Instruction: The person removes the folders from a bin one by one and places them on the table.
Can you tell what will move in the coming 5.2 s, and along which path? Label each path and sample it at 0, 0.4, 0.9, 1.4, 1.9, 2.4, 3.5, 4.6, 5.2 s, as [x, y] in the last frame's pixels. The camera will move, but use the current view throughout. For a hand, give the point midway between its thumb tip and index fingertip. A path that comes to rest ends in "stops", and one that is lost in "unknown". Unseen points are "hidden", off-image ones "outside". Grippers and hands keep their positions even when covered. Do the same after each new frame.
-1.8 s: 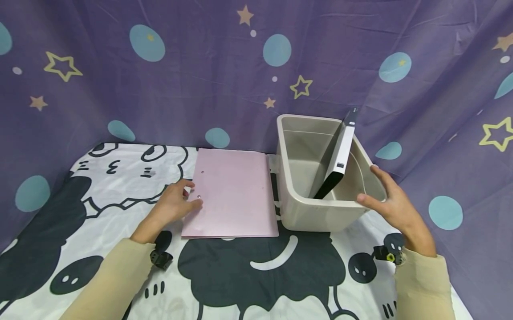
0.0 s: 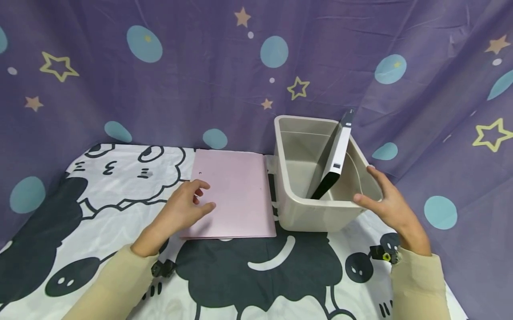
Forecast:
left hand: [205, 197] [209, 199] [219, 200] [236, 202] [248, 202] [259, 200] [283, 192] [309, 183] [325, 179]

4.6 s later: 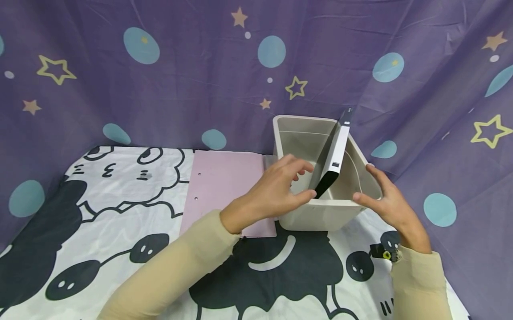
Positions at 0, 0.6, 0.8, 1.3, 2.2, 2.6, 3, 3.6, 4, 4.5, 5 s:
black folder with white spine: [332, 157] [332, 157] [332, 157] [335, 154] [321, 153] [315, 152] stops
left hand: [308, 183] [324, 178] [328, 176] [337, 175] [318, 164] [307, 160] [299, 158] [306, 153] [313, 151] stops

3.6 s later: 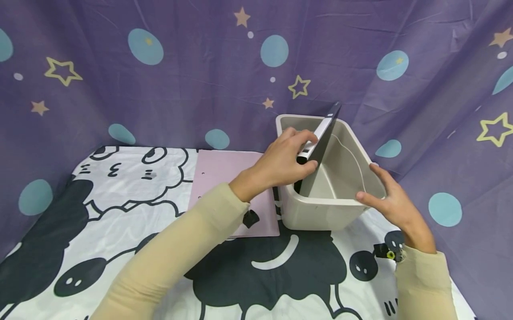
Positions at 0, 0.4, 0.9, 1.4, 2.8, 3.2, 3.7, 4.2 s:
black folder with white spine: [317, 152] [317, 151] [316, 151] [315, 151] [312, 153] [311, 154] [310, 153] [306, 150]
left hand: [309, 152] [315, 150] [321, 149] [317, 147] [309, 153] [307, 155] [304, 154] [299, 148]

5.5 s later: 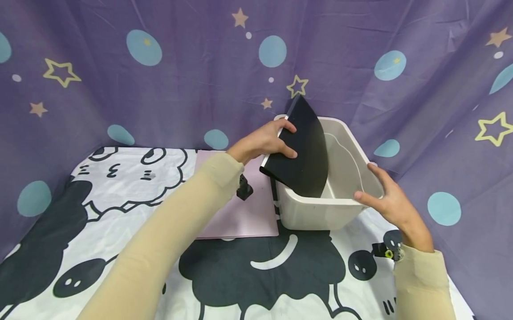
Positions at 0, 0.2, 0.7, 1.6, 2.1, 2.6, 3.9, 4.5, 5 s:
black folder with white spine: [301, 150] [301, 150] [298, 148] [297, 149] [296, 147] [291, 145] [277, 145] [273, 145] [267, 145]
left hand: [290, 143] [289, 142] [280, 139] [280, 139] [277, 137] [268, 136] [248, 138] [242, 139] [235, 140]

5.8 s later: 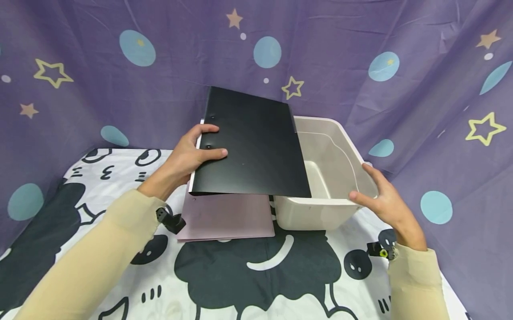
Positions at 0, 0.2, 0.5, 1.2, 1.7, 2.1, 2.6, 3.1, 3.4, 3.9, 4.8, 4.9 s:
black folder with white spine: [252, 145] [248, 146] [242, 146] [230, 148] [220, 149] [213, 153] [204, 157] [196, 163] [189, 165] [180, 171] [166, 180] [165, 181]
left hand: [217, 141] [214, 142] [208, 142] [194, 145] [183, 146] [176, 149] [166, 154] [159, 159] [153, 162] [145, 168] [132, 178] [131, 178]

